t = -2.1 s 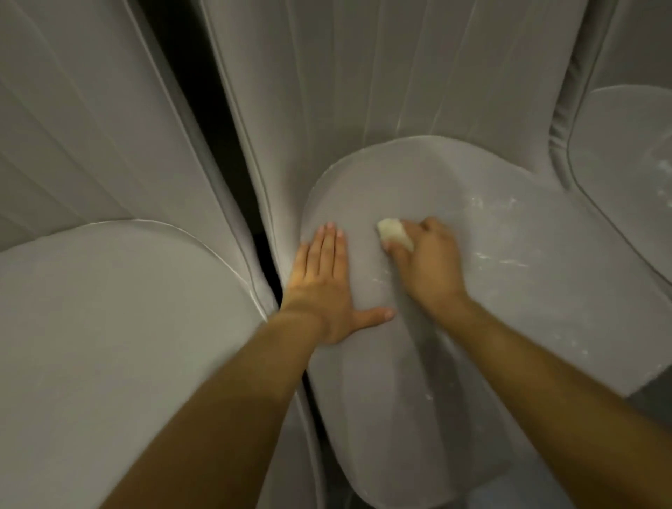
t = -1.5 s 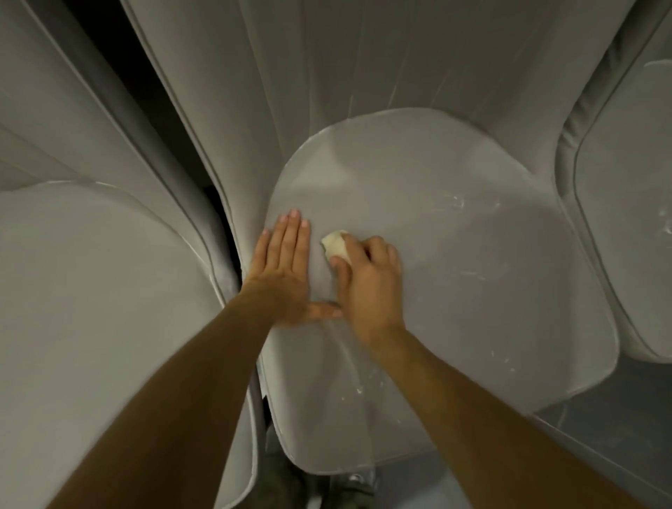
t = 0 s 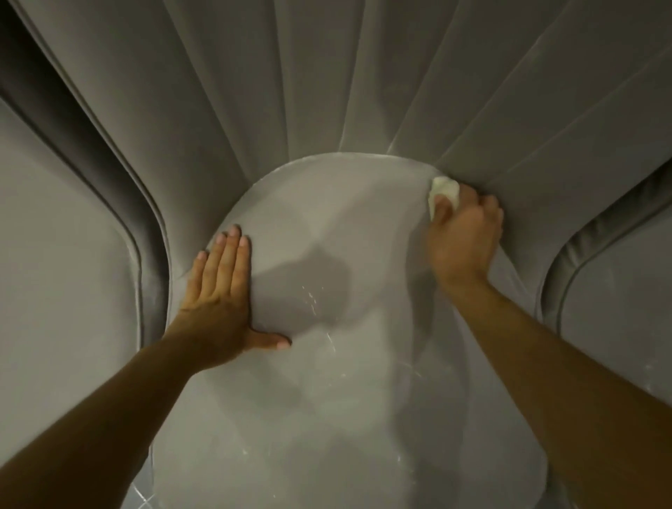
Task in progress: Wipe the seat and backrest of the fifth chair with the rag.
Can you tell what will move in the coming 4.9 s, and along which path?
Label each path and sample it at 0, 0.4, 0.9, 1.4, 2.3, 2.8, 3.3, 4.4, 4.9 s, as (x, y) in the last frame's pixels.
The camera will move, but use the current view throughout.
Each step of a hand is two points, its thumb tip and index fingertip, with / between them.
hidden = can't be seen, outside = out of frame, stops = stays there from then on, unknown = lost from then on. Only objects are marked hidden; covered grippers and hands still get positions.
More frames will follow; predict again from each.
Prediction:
pale yellow rag: (443, 194) (325, 162) (240, 268) (251, 205) (321, 328) (374, 336) (431, 320) (448, 316) (419, 370)
left hand: (298, 332)/(247, 232) (296, 322)/(244, 236) (277, 344)/(207, 249) (268, 357)/(182, 251) (316, 419)/(270, 296) (358, 412)/(310, 280) (376, 410)/(334, 284) (383, 430)/(336, 301) (397, 489)/(345, 340)
right hand: (445, 196)/(459, 185) (326, 162)/(339, 148) (253, 282)/(246, 264) (245, 206)/(253, 186) (330, 338)/(323, 310) (382, 350)/(375, 322) (440, 333)/(438, 311) (458, 331)/(457, 301) (425, 389)/(427, 351)

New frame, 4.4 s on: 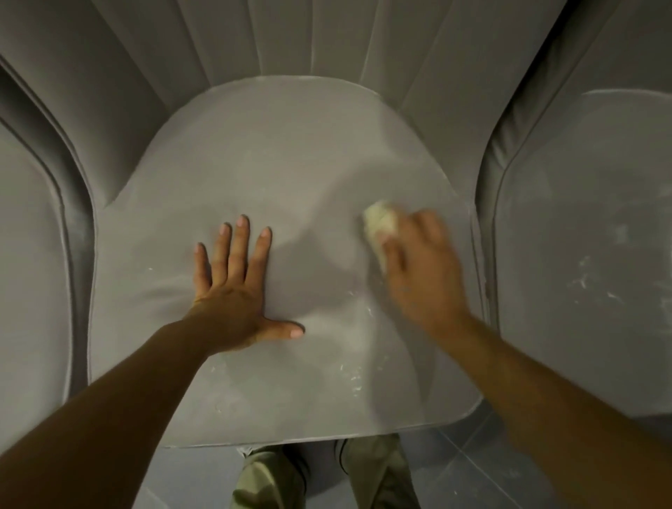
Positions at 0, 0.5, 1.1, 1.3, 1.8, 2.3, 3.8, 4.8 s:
pale yellow rag: (379, 226) (353, 279) (377, 327) (477, 335) (387, 309) (294, 319) (139, 239) (129, 318)
left hand: (314, 332)/(267, 220) (327, 382)/(275, 255) (327, 427)/(284, 284) (319, 450)/(289, 303) (234, 454)/(187, 305) (205, 442)/(136, 310) (166, 391)/(79, 280) (150, 368)/(82, 284)
right hand: (386, 235)/(390, 212) (356, 292)/(363, 263) (378, 342)/(389, 307) (478, 340)/(493, 317) (381, 317)/(403, 292) (286, 334)/(309, 302) (139, 245)/(143, 221) (130, 329)/(133, 312)

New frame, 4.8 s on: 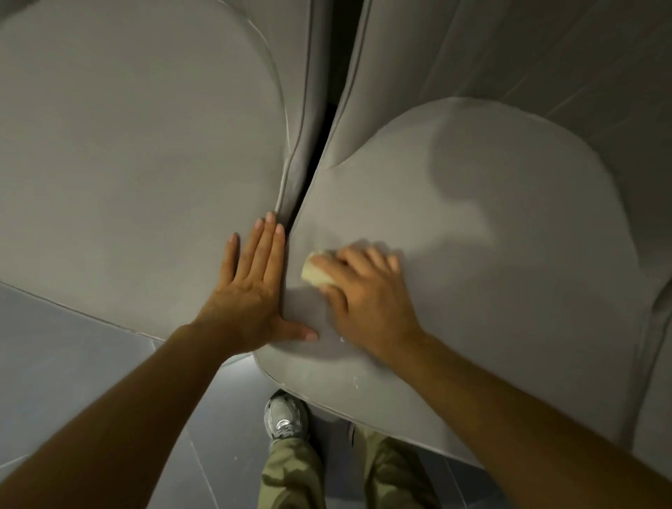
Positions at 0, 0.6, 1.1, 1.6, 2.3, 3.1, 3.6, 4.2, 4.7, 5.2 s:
pale yellow rag: (317, 272) (446, 166) (370, 315) (399, 281) (365, 282) (305, 390) (261, 414) (448, 377) (465, 352) (496, 250)
left hand: (328, 323)/(279, 224) (359, 335)/(313, 212) (349, 394)/(312, 266) (337, 398)/(305, 277) (329, 409)/(287, 281) (287, 408)/(277, 309) (263, 426)/(254, 303) (335, 429)/(336, 301) (395, 410)/(382, 279) (425, 333)/(396, 232)
right hand: (322, 283)/(315, 266) (450, 174)/(455, 154) (368, 320)/(365, 277) (404, 296)/(418, 263) (372, 300)/(378, 264) (309, 407)/(323, 370) (283, 424)/(268, 397) (445, 394)/(470, 367) (475, 372)/(483, 339) (501, 260)/(512, 233)

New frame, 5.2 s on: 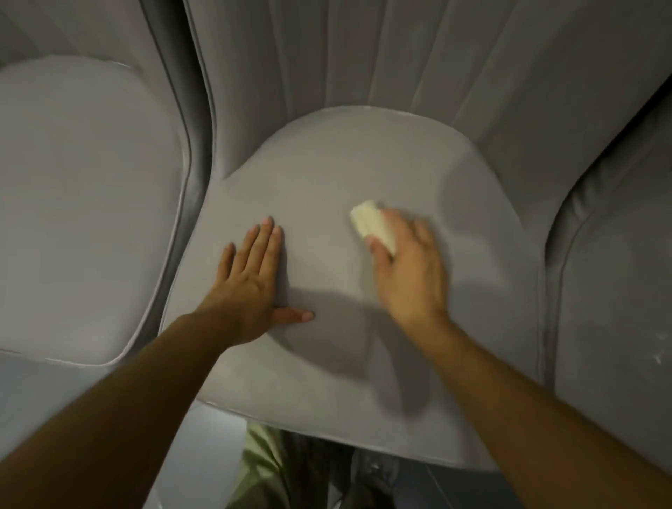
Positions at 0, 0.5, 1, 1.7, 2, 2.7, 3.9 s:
pale yellow rag: (372, 225) (339, 145) (308, 120) outside (250, 10) outside outside
left hand: (314, 312)/(273, 221) (293, 239)/(249, 151) (280, 144)/(211, 47) (276, 133)/(192, 46) (281, 116)/(183, 10) outside outside
right hand: (375, 232)/(384, 208) (344, 148)/(357, 120) (308, 124)/(307, 92) outside (272, 28)/outside unknown

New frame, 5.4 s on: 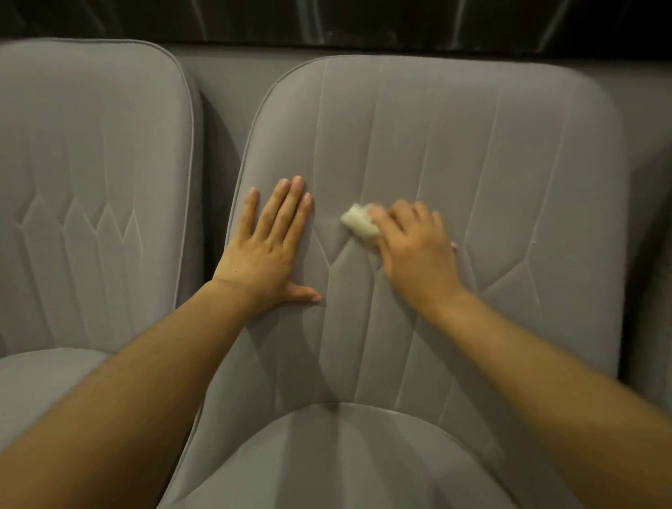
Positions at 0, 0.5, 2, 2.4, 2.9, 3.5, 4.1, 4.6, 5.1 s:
pale yellow rag: (361, 222) (356, 259) (347, 252) (341, 303) (361, 291) (411, 234) (425, 186) (446, 119) (441, 87)
left hand: (329, 290)/(296, 183) (327, 310)/(299, 204) (302, 356)/(290, 267) (286, 370)/(285, 277) (291, 369)/(286, 276) (322, 329)/(325, 238) (382, 276)/(372, 159) (383, 271)/(370, 159) (387, 274)/(373, 159)
right hand: (381, 227)/(379, 209) (372, 257)/(374, 242) (357, 260)/(360, 240) (354, 309)/(355, 285) (358, 290)/(374, 278) (415, 243)/(424, 226) (422, 196)/(433, 185) (444, 125)/(461, 112) (443, 72)/(452, 64)

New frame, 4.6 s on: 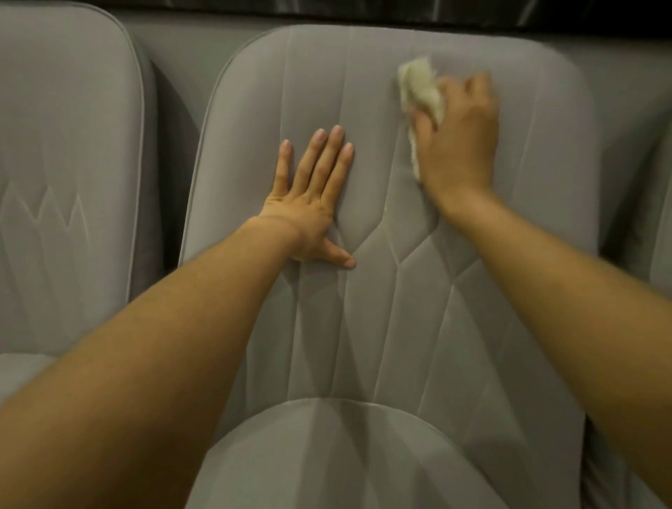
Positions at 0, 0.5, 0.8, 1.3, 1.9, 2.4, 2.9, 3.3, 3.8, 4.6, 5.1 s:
pale yellow rag: (420, 94) (414, 60) (388, 144) (434, 136) (452, 116) (423, 214) (392, 312) (402, 273) (404, 261) (374, 343) (384, 347)
left hand: (359, 258)/(342, 137) (363, 260)/(344, 136) (364, 264)/(343, 142) (399, 280)/(376, 149) (395, 282)/(373, 157) (382, 305)/(366, 185) (373, 322)/(355, 207) (368, 335)/(350, 228) (365, 336)/(348, 233) (358, 347)/(344, 241) (355, 348)/(343, 240)
right hand: (418, 99)/(435, 87) (415, 43)/(425, 36) (391, 138)/(396, 123) (433, 136)/(443, 122) (455, 118)/(463, 108) (428, 220)/(436, 204) (401, 321)/(403, 296) (398, 277)/(414, 263) (395, 256)/(417, 252) (374, 343)/(384, 335) (387, 347)/(393, 341)

